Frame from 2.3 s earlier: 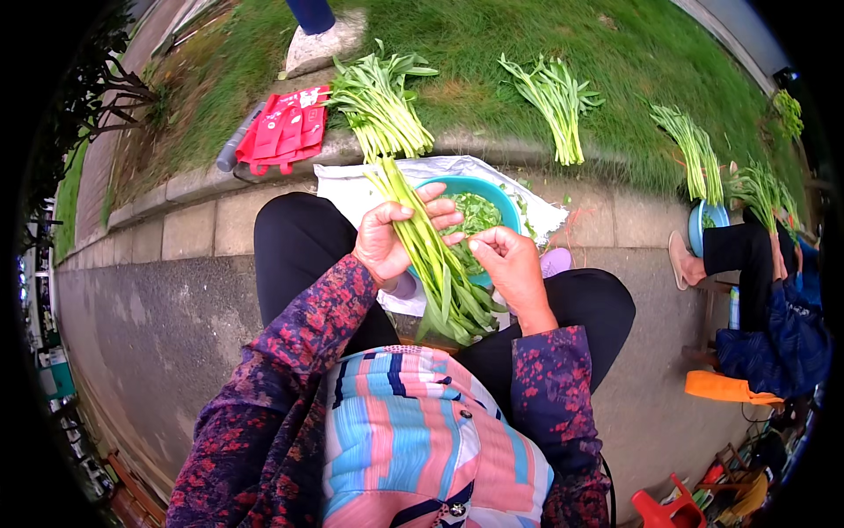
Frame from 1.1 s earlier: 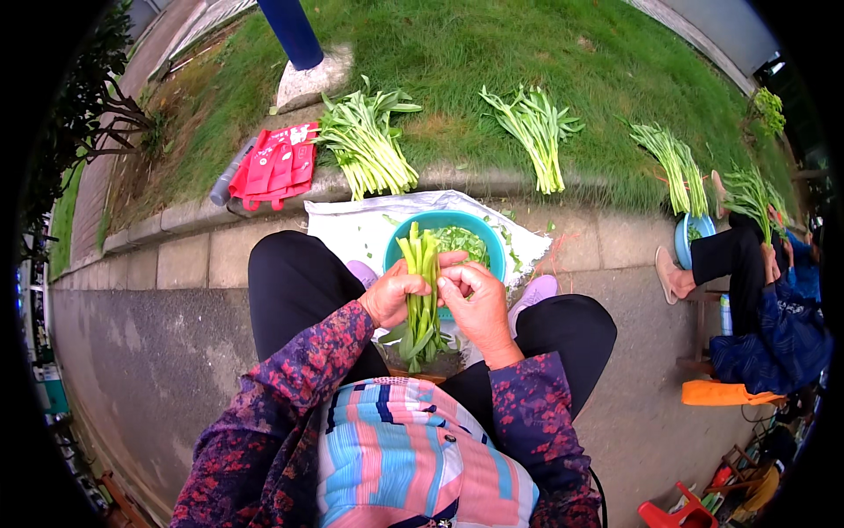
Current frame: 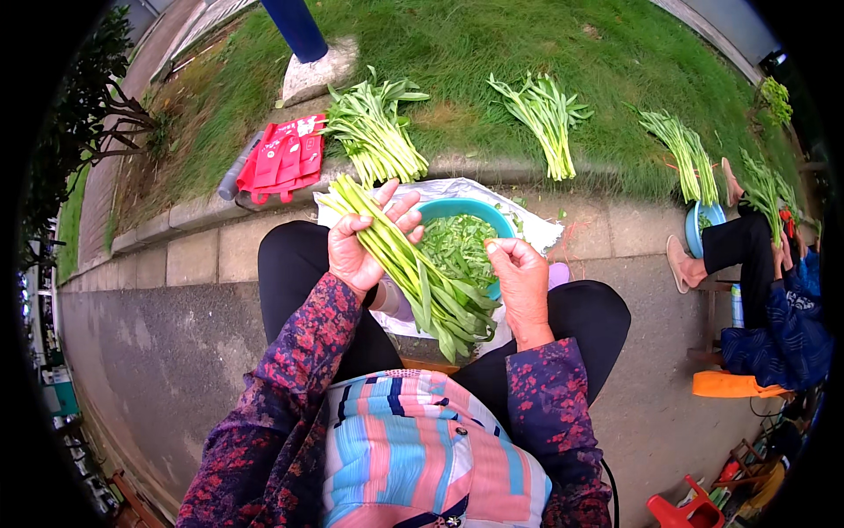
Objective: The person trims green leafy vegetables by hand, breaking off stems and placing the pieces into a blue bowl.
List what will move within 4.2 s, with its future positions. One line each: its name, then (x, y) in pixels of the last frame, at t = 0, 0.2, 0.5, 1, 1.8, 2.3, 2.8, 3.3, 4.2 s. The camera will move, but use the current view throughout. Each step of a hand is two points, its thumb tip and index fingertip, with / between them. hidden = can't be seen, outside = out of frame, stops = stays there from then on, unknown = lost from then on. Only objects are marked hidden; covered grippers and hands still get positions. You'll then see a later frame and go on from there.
bunch of green leafy stalks: (413, 271) (409, 269) (394, 274) (396, 265) (444, 279) (448, 285) (448, 286) (439, 281) (424, 269)
left hand: (367, 221)/(396, 182) (361, 220)/(391, 179) (350, 218)/(385, 187) (358, 203)/(379, 199) (465, 280)/(476, 279) (476, 255)/(482, 260) (476, 247)/(479, 259) (442, 219)/(450, 234) (398, 205)/(410, 200)
right hand: (488, 247)/(487, 246) (486, 248)/(488, 247) (482, 249)/(487, 245) (479, 252)/(477, 252) (475, 255)/(475, 253) (487, 255)/(481, 256) (487, 254)/(480, 257) (504, 245)/(498, 243) (459, 274)/(452, 271)

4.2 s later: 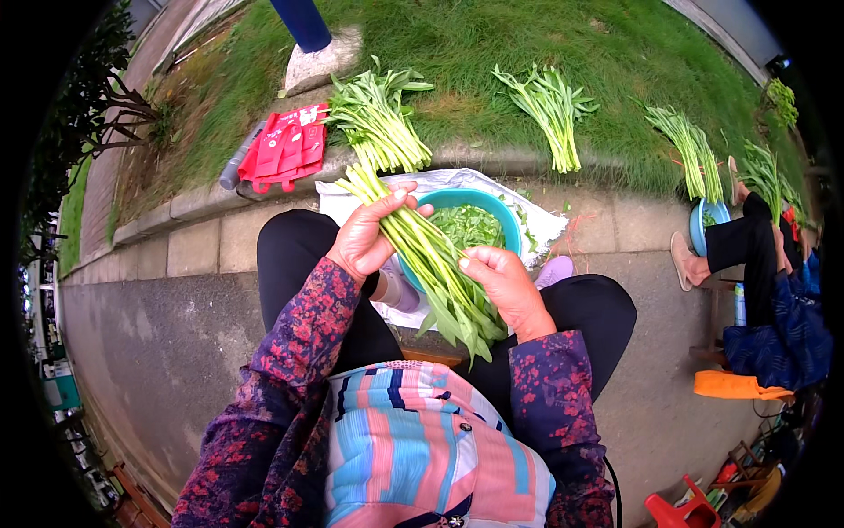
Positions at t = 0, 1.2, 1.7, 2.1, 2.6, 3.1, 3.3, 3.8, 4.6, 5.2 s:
bunch of green leafy stalks: (426, 257) (427, 253) (432, 247) (426, 231) (414, 230) (442, 259) (444, 260) stops
left hand: (400, 192)/(412, 187) (387, 191)/(397, 174) (388, 191)/(389, 177) (364, 182)/(363, 174) (374, 186)/(371, 174) (451, 227)/(452, 211) (453, 229)/(456, 212) (449, 222)/(459, 212) (456, 235)/(463, 226) (449, 233)/(458, 221)
right hand: (461, 263)/(455, 260) (479, 252)/(470, 251) (488, 244)/(481, 238) (533, 223)/(526, 221) (547, 228)/(536, 233) (464, 249)/(470, 240) (465, 250)/(471, 248) (461, 254)/(470, 253) (468, 253)/(475, 250) (467, 257)/(462, 258)

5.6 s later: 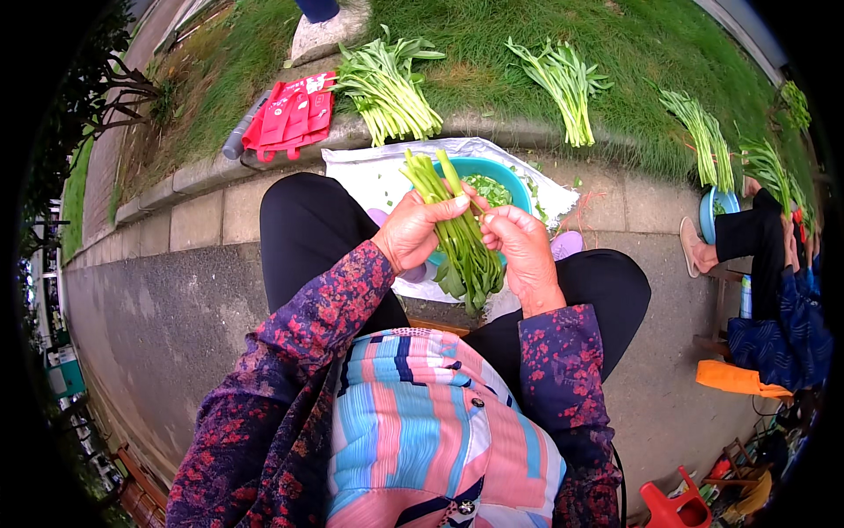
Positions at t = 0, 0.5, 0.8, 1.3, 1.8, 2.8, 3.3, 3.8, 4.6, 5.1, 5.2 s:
bunch of green leafy stalks: (456, 231) (443, 227) (427, 225) (428, 218) (429, 203) (398, 158) (408, 168) (453, 217) (474, 225) (484, 223) (449, 203)
left hand: (464, 199)/(471, 191) (404, 169)/(419, 162) (382, 170)/(395, 161) (435, 196)/(444, 189) (460, 212)/(478, 200) (449, 200)/(470, 185) (445, 192)/(464, 181) (475, 195)/(480, 184) (498, 210)/(501, 188) (497, 238)/(501, 221) (483, 235)/(490, 218)
right hand: (489, 218)/(483, 221) (518, 202)/(514, 200) (512, 204)/(510, 201) (510, 206)/(512, 202) (515, 202)/(516, 192) (496, 220)/(490, 228) (503, 231)/(497, 239) (526, 210)/(519, 204) (454, 250)/(479, 202) (475, 239)/(477, 213) (489, 236)/(490, 213)

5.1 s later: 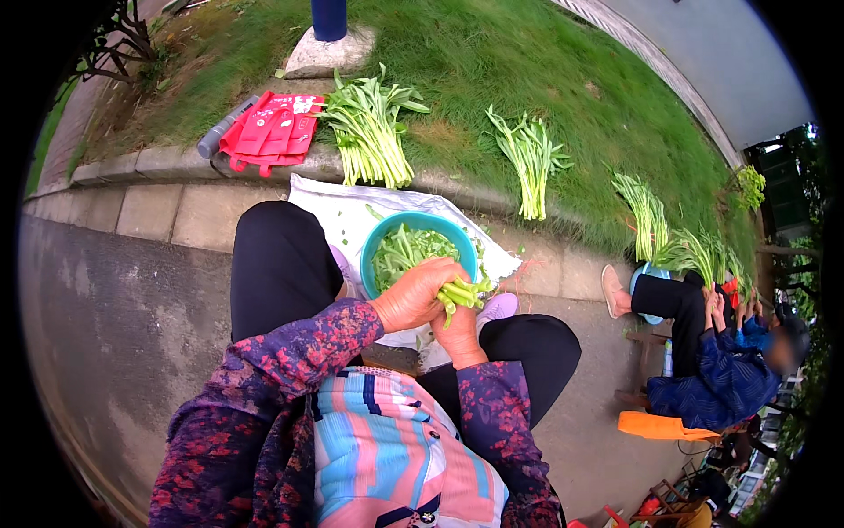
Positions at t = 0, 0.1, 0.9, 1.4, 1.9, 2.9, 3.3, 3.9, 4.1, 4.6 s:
bunch of green leafy stalks: (446, 284) (418, 261) (396, 277) (404, 312) (407, 319) (406, 321) (405, 300) (415, 308) stops
left hand: (458, 300)/(465, 286) (446, 295)/(456, 282) (401, 306)/(419, 308) (405, 331)/(418, 330) (407, 350)/(415, 346) (419, 349)/(426, 343) (431, 293)/(435, 283) (441, 308)/(451, 278) (435, 299)/(446, 277) (432, 290)/(439, 288)
right hand: (433, 295)/(438, 273) (445, 294)/(450, 274) (437, 316)/(431, 307) (433, 323)/(428, 316) (437, 316)/(437, 308) (446, 298)/(440, 295) (473, 284)/(472, 275) (429, 284)/(436, 278) (445, 275)/(447, 275) (453, 275)/(449, 268)

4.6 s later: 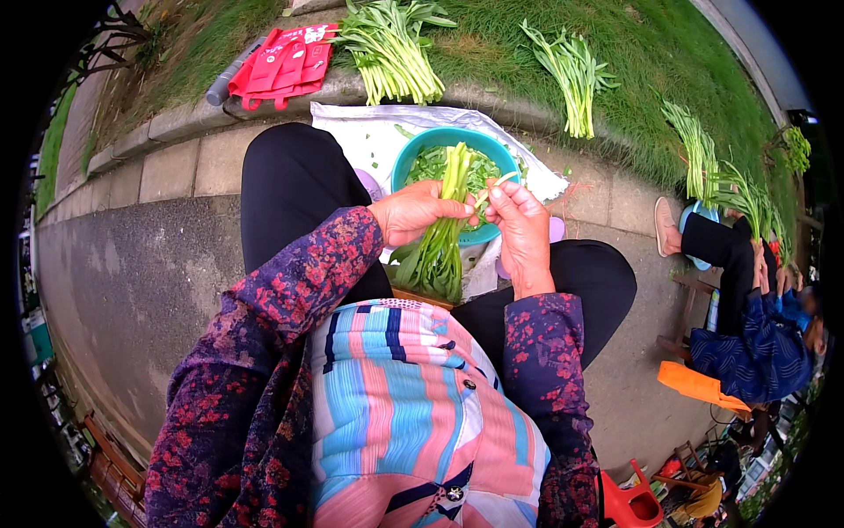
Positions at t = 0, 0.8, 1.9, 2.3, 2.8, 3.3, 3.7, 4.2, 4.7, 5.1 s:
bunch of green leafy stalks: (444, 227) (428, 204) (436, 216) (434, 200) (461, 211) (427, 189) (426, 187) (448, 205) (443, 202) (435, 189)
left hand: (471, 207)/(479, 205) (461, 200)/(460, 197) (471, 191)/(471, 191) (420, 138)/(430, 137) (466, 158)/(473, 156) (408, 135)/(412, 136) (432, 145)/(436, 143) (469, 174)/(475, 168) (470, 179)/(469, 174) (463, 194)/(463, 168)
right hand: (494, 189)/(490, 182) (520, 186)/(518, 177) (540, 181)/(540, 181) (546, 179)/(546, 173) (482, 190)/(481, 189) (566, 181)/(560, 176) (522, 181)/(519, 177) (475, 201)/(479, 194) (483, 200)/(490, 196) (513, 191)/(517, 183)

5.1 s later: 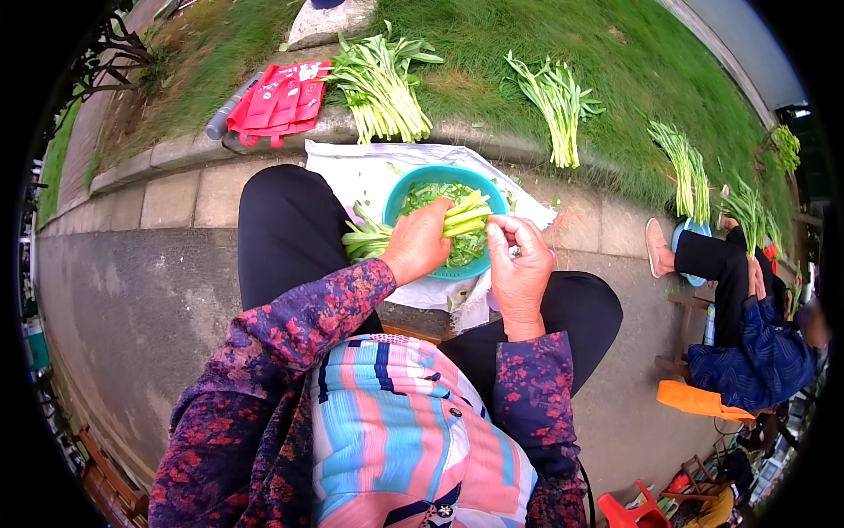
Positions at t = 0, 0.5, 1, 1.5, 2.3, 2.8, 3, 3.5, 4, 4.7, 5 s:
bunch of green leafy stalks: (419, 228) (413, 204) (405, 202) (414, 215) (447, 247) (465, 267) (467, 268) (464, 265) (474, 268) (476, 262) (480, 255)
left hand: (446, 232)/(445, 207) (438, 206)/(448, 187) (444, 207)/(451, 196) (454, 217)/(456, 205) (472, 221)/(486, 216) (491, 265)/(505, 257) (495, 247)/(510, 231) (492, 217)/(501, 234) (486, 218)/(480, 242) (483, 238)/(474, 239) (455, 219)/(453, 221)
right hand: (492, 229)/(495, 220) (499, 233)/(504, 232) (496, 238)/(502, 239) (543, 216)/(544, 217) (511, 221)/(513, 203) (494, 218)/(474, 214) (504, 207)/(481, 213) (516, 203)/(490, 203) (505, 206)/(498, 206) (517, 210)/(513, 202) (540, 207)/(536, 203)

